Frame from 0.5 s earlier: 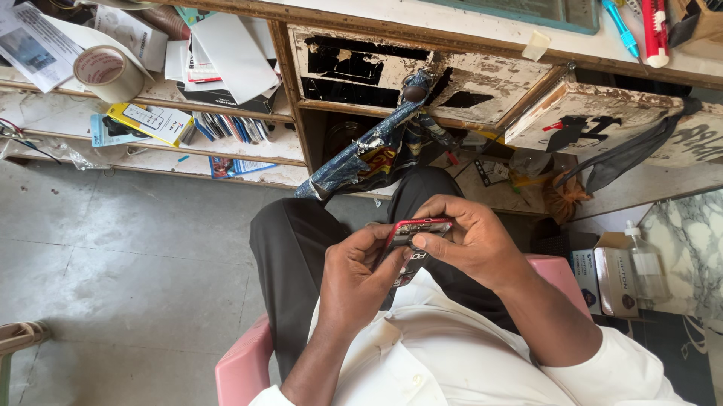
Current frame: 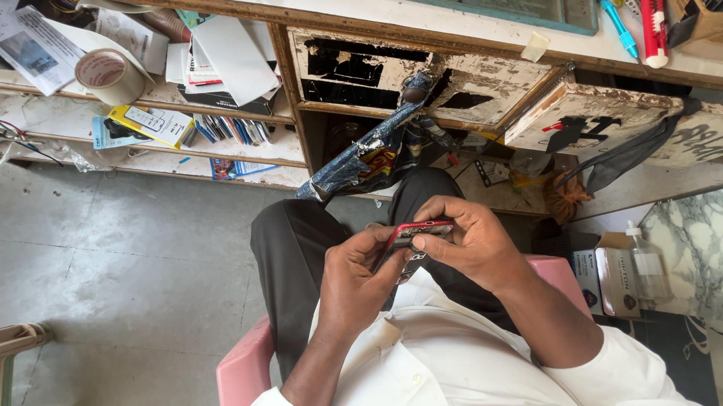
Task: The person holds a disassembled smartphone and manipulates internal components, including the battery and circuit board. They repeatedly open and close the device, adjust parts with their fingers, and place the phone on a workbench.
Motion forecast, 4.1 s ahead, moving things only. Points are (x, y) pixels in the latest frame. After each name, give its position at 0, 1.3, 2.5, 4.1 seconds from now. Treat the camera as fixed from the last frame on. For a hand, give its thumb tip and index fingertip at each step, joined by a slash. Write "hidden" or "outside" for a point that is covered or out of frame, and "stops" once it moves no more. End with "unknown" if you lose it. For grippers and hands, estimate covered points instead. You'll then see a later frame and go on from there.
red smartphone with printed back: (415, 242) (412, 245) outside (399, 4)
left hand: (407, 252)/(412, 237) (408, 258)/(410, 240) (296, 196)/(305, 190) (256, 332)/(239, 315)
right hand: (418, 243)/(420, 230) (422, 250)/(431, 237) (501, 3)/outside (507, 294)/(508, 265)

